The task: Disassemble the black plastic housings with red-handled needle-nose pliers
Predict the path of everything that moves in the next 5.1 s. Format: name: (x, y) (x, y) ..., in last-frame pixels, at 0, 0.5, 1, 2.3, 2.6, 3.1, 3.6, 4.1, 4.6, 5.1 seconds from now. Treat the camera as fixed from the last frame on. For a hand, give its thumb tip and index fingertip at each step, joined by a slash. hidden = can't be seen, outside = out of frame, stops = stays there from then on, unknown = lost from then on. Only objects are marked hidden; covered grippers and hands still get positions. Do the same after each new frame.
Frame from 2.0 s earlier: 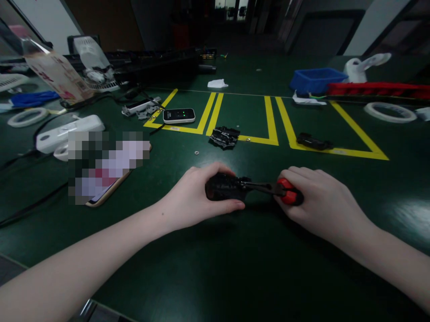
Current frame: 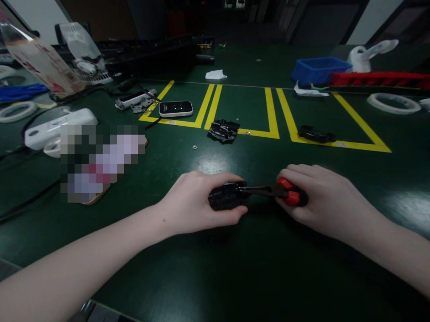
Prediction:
black plastic housing: (228, 197) (227, 194) (228, 194) (234, 205) (235, 206) (235, 207) (233, 208) (233, 196) (227, 197) (227, 200)
left hand: (244, 209)/(245, 185) (244, 207)/(248, 185) (248, 210)/(250, 184) (256, 243)/(249, 178) (257, 243)/(246, 184) (260, 247)/(248, 186) (255, 235)/(251, 188) (253, 227)/(251, 169) (237, 204)/(246, 175) (229, 205)/(238, 193)
right hand: (280, 195)/(281, 192) (280, 194)/(283, 192) (283, 197)/(285, 195) (283, 192)/(283, 190) (285, 191)/(284, 191) (284, 193)/(284, 192) (286, 188)/(284, 186) (285, 192)/(283, 189) (285, 193)/(286, 191) (284, 196)/(285, 195)

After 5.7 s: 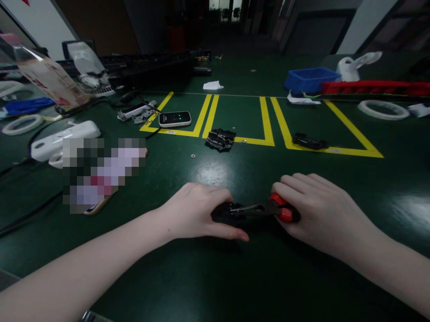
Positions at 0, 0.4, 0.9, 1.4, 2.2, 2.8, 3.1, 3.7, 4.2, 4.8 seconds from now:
black plastic housing: (227, 214) (227, 221) (227, 216) (226, 226) (230, 236) (229, 208) (232, 202) (233, 227) (235, 218) (231, 196)
red-handled needle-nose pliers: (277, 209) (275, 214) (277, 212) (273, 218) (271, 221) (276, 197) (279, 193) (276, 206) (279, 199) (282, 194)
left hand: (247, 240)/(226, 213) (245, 261)/(234, 223) (248, 248)/(226, 211) (246, 271)/(229, 226) (250, 284)/(232, 232) (243, 223)/(243, 197) (245, 227)/(243, 176) (237, 279)/(252, 205) (250, 273)/(253, 198) (246, 210)/(248, 187)
right hand: (282, 207)/(278, 205) (280, 211)/(275, 209) (278, 217)/(273, 212) (264, 222)/(264, 205) (279, 206)/(266, 205) (280, 186)/(276, 188) (283, 183)/(277, 186) (282, 191)/(274, 192) (286, 187)/(276, 188) (291, 181)/(281, 185)

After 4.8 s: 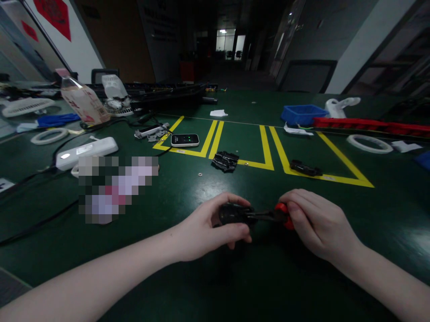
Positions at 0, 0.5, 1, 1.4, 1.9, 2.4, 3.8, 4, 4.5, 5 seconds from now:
black plastic housing: (236, 215) (236, 223) (232, 215) (234, 211) (235, 217) (236, 229) (229, 222) (228, 221) (228, 224) (229, 227)
red-handled needle-nose pliers: (281, 216) (277, 228) (278, 223) (279, 221) (276, 226) (269, 233) (268, 228) stops
left hand: (250, 228)/(250, 207) (245, 206)/(242, 194) (258, 247)/(236, 189) (253, 234)/(226, 177) (259, 261)/(243, 192) (258, 267)/(248, 208) (255, 249)/(239, 208) (251, 246)/(237, 205) (252, 251)/(234, 210) (256, 257)/(234, 218)
right hand: (288, 205)/(279, 207) (285, 214)/(275, 215) (285, 212)/(277, 214) (284, 209)/(276, 211) (283, 216)/(274, 215) (273, 223)/(268, 224) (257, 233)/(264, 219) (258, 233)/(264, 219) (257, 235)/(262, 220) (256, 237)/(265, 226)

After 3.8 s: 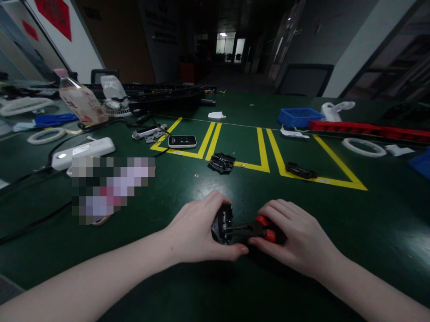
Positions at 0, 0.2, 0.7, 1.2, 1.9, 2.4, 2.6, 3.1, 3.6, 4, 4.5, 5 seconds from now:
left hand: (248, 250)/(233, 209) (244, 247)/(232, 207) (245, 253)/(229, 211) (249, 258)/(228, 219) (248, 257)/(232, 212) (251, 262)/(229, 225) (249, 259)/(233, 213) (253, 260)/(233, 218) (253, 258)/(235, 215) (252, 255)/(235, 203) (253, 263)/(237, 205) (254, 260)/(236, 210)

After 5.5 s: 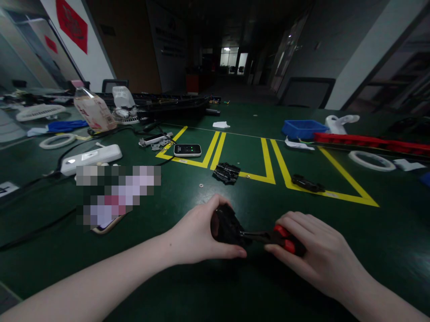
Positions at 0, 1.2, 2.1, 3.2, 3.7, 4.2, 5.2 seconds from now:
black plastic housing: (230, 226) (229, 231) (231, 233) (230, 233) (231, 233) (232, 224) (233, 240)
red-handled needle-nose pliers: (279, 239) (284, 234) (284, 235) (284, 237) (280, 235) (277, 241) (271, 247)
left hand: (249, 259)/(234, 212) (245, 256)/(246, 226) (243, 254)/(246, 224) (249, 259)/(250, 230) (247, 254)/(248, 226) (246, 236)/(243, 213) (257, 278)/(246, 217)
right hand: (268, 244)/(276, 234) (274, 241)/(279, 225) (275, 240)/(281, 228) (274, 240)/(281, 227) (268, 239)/(277, 231) (272, 242)/(273, 238) (268, 244)/(267, 240)

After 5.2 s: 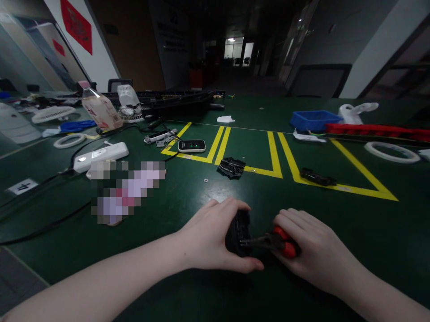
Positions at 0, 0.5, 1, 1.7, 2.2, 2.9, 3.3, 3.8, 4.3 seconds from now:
black plastic housing: (239, 233) (236, 235) (235, 233) (235, 231) (238, 233) (235, 219) (237, 219) (237, 210) (232, 208)
red-handled needle-nose pliers: (279, 241) (277, 243) (278, 245) (282, 245) (292, 252) (374, 255) (343, 257) (346, 228) (349, 201)
left hand: (263, 271)/(252, 211) (260, 271)/(252, 211) (258, 267)/(249, 212) (246, 255)/(248, 213) (248, 259)/(253, 214) (245, 242)/(245, 202) (252, 241)/(248, 203) (255, 230)/(247, 196) (251, 228)/(243, 194)
right hand: (276, 239)/(274, 234) (275, 240)/(276, 238) (274, 243)/(276, 241) (298, 270)/(284, 208) (312, 283)/(296, 229) (385, 255)/(387, 209) (370, 266)/(349, 216) unknown

